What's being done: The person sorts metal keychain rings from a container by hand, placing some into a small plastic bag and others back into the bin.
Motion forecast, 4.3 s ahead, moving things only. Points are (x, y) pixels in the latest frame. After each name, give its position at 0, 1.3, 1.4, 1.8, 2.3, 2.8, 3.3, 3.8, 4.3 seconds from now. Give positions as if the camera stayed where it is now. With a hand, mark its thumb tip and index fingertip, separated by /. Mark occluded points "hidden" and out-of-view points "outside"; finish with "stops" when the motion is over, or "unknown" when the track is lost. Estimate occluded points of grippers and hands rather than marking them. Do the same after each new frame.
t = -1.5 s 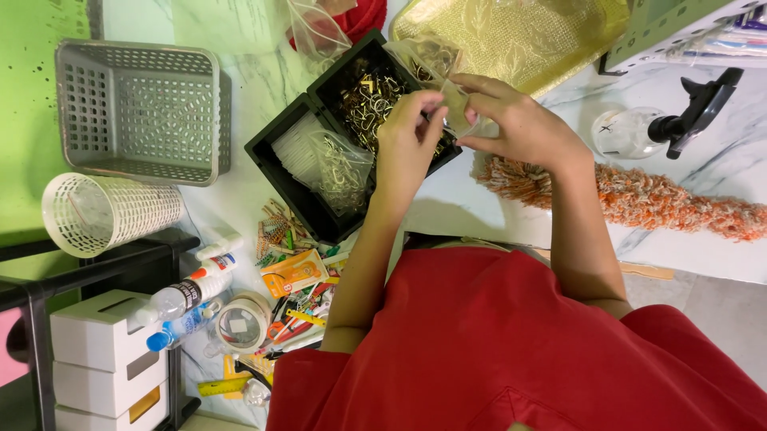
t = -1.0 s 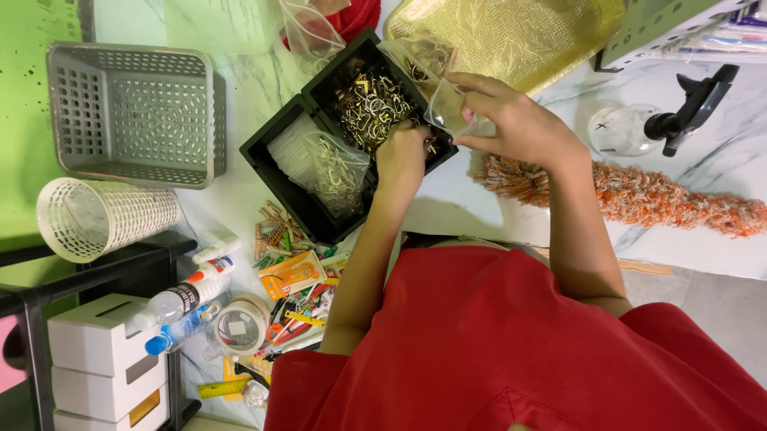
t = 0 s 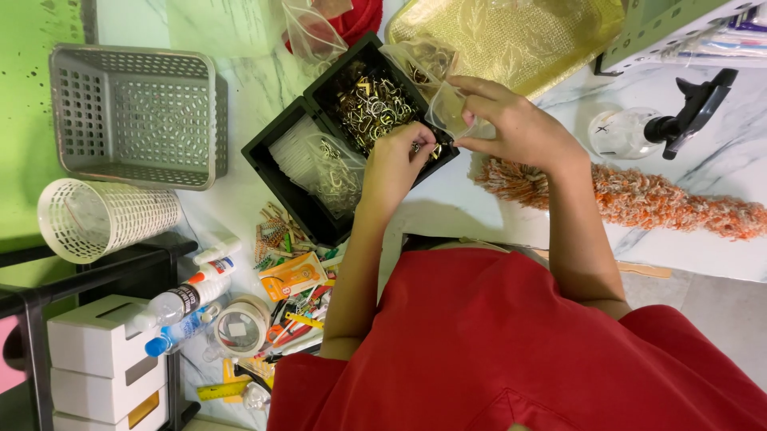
left hand: (432, 146)/(429, 139) (429, 155)/(426, 157) (425, 152)/(424, 155) (435, 145)/(430, 140) (429, 136)/(426, 129) (442, 150)/(432, 143) (425, 149)/(422, 145) (431, 119)/(425, 111) (424, 138)/(418, 135)

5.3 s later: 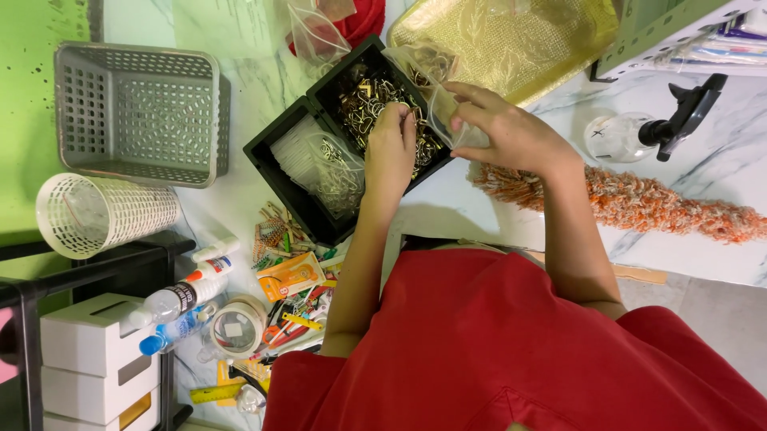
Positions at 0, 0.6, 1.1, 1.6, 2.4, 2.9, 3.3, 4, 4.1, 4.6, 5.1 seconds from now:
small clear bag with a few gold clips: (452, 119) (437, 108) stops
small clear bag of gold clasps: (424, 66) (405, 74) (405, 61) stops
small clear zip bag of key rings: (318, 40) (318, 40) (318, 40) (318, 40) (318, 40) (323, 39) (312, 44) (308, 51) (308, 53) (309, 51) (319, 51)
silver key ring: hidden hidden hidden hidden hidden (342, 85) (302, 40) hidden hidden hidden hidden
left hand: (410, 114)/(405, 114) (393, 90)/(392, 92) (403, 79)/(396, 57) (326, 108)/(324, 99) (312, 114)/(307, 102) (309, 45)/(310, 32) (299, 58)/(294, 53) (291, 71)/(290, 64) (291, 71)/(289, 64) (289, 70)/(288, 59) (316, 110)/(314, 98)
right hand: (454, 156)/(460, 127) (414, 80)/(414, 61) (421, 49)/(417, 34) (365, 95)/(363, 91) (368, 112)/(362, 108) (345, 83)/(339, 80) (304, 33)/(298, 25) (293, 40)/(292, 29) (302, 54)/(305, 45) (364, 94)/(351, 93) (347, 101)/(343, 94)

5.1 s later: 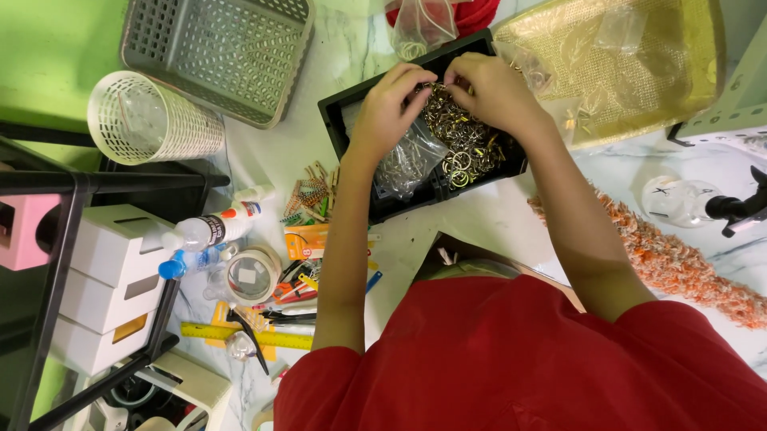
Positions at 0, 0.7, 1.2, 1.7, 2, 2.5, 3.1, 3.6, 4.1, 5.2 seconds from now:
left hand: (427, 90)/(430, 76) (510, 70)/(505, 64) (468, 79)/(472, 78) (473, 95)/(480, 81) (515, 70)/(512, 56) (500, 114)/(493, 107) (513, 90)/(512, 83) (490, 89)/(491, 86) (477, 105)/(483, 100) (503, 101)/(500, 92)
right hand: (453, 89)/(452, 81) (543, 61)/(547, 58) (538, 57)/(542, 55) (540, 62)/(545, 58) (544, 61)/(547, 55) (546, 55)/(551, 53) (544, 63)/(549, 59) (546, 61)/(549, 58) (543, 65)/(547, 61) (518, 122)/(525, 98)

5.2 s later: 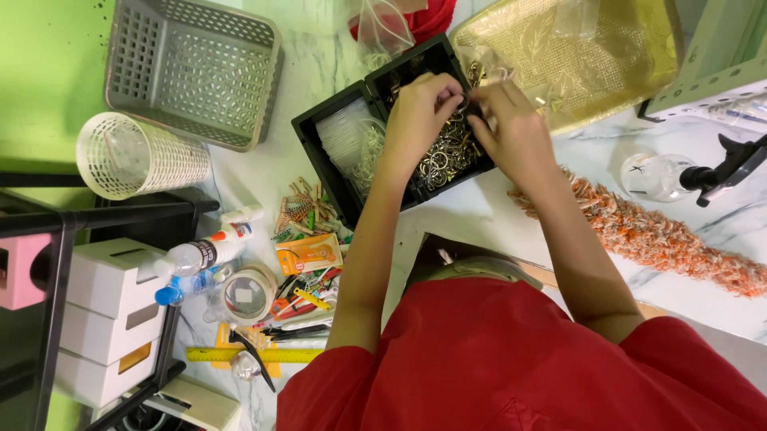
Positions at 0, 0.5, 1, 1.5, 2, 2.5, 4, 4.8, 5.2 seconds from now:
small clear zip bag of key rings: (383, 32) (386, 30) (375, 31) (379, 37) (379, 39) (380, 50) stops
clear bag of silver chains: (369, 156) (369, 156) (369, 156) (369, 156) (369, 156) (369, 156) (368, 171) stops
silver key ring: (464, 101) (407, 31) hidden hidden hidden hidden hidden hidden hidden
left hand: (457, 101)/(453, 93) (371, 34)/(370, 7) (360, 35)/(357, 29) (358, 40)/(355, 34) (358, 43)/(355, 36) (365, 140)/(372, 133) (370, 178)/(368, 173) (374, 169)/(372, 165) (374, 168)/(373, 165)
right hand: (472, 120)/(474, 96) (410, 26)/(410, 16) (378, 14)/(380, 1) (414, 96)/(408, 87) (407, 121)/(408, 107) (415, 120)/(419, 107) (429, 155)/(418, 133) (413, 122)/(406, 116) (416, 119)/(412, 112)

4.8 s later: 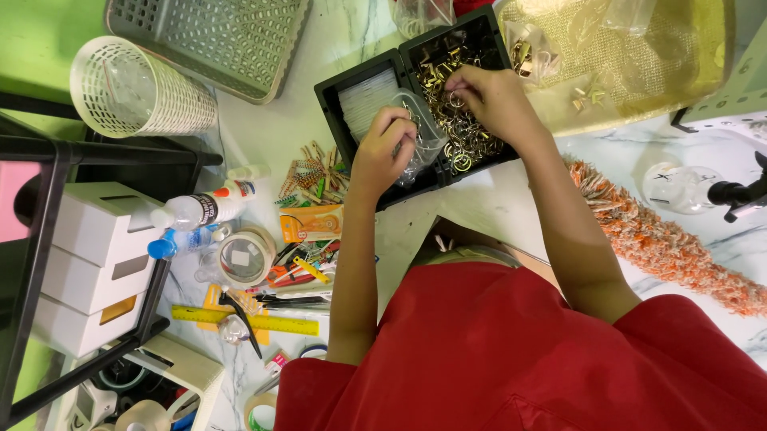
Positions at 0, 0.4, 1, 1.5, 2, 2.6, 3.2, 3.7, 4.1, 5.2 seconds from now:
clear bag of silver chains: (418, 135) (420, 134) (443, 135) (443, 135) (443, 135) (443, 135) (443, 135) (443, 135) (443, 135) (417, 141)
gold keychain clasp: hidden hidden (498, 72) (532, 62) hidden hidden hidden hidden hidden hidden
left hand: (410, 137)/(410, 132) (410, 136)/(411, 132) (480, 97)/(478, 70) (532, 68)/(530, 48) (482, 69)/(482, 63) (454, 92)/(459, 90) (450, 81)/(447, 68) (442, 84)/(442, 77) (455, 92)/(452, 70) (400, 117)/(408, 106)
right hand: (457, 92)/(450, 84) (461, 89)/(458, 80) (505, 72)/(507, 61) (542, 69)/(555, 48) (544, 62)/(546, 55) (492, 92)/(498, 87) (470, 96)/(465, 90) (462, 98)/(461, 89) (464, 86)/(468, 80) (438, 85)/(440, 67)

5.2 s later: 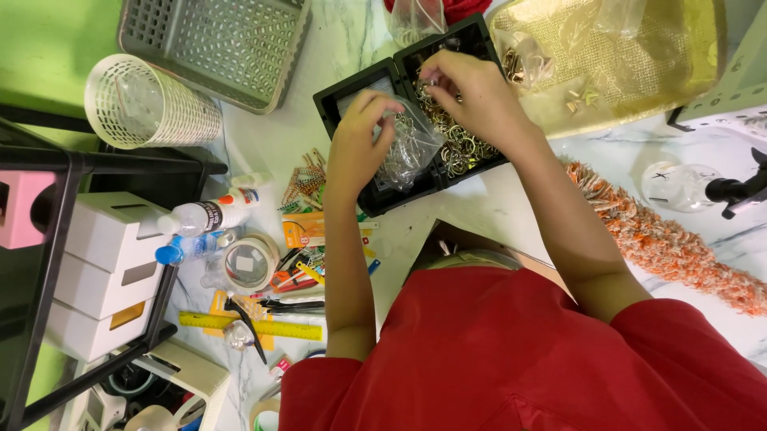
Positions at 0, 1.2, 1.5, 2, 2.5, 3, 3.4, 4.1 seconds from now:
small clear zip bag of key rings: (416, 20) (420, 1) (424, 3) (423, 5) (422, 6) (423, 8) (423, 12) (419, 7)
silver key ring: hidden hidden hidden hidden hidden (433, 44) outside hidden
left hand: (391, 124)/(399, 113) (410, 11)/(410, 4) (410, 13)/(408, 7) (411, 16)/(407, 8) (409, 18)/(406, 11) (411, 23)/(407, 14) (412, 26)/(410, 17) (409, 18)/(406, 11)
right hand: (427, 91)/(428, 74) (469, 85)/(462, 82) (467, 81)/(454, 69) (463, 71)/(456, 70) (454, 74)/(446, 72) (435, 46)/(444, 32) (437, 5)/outside (466, 87)/(460, 83)

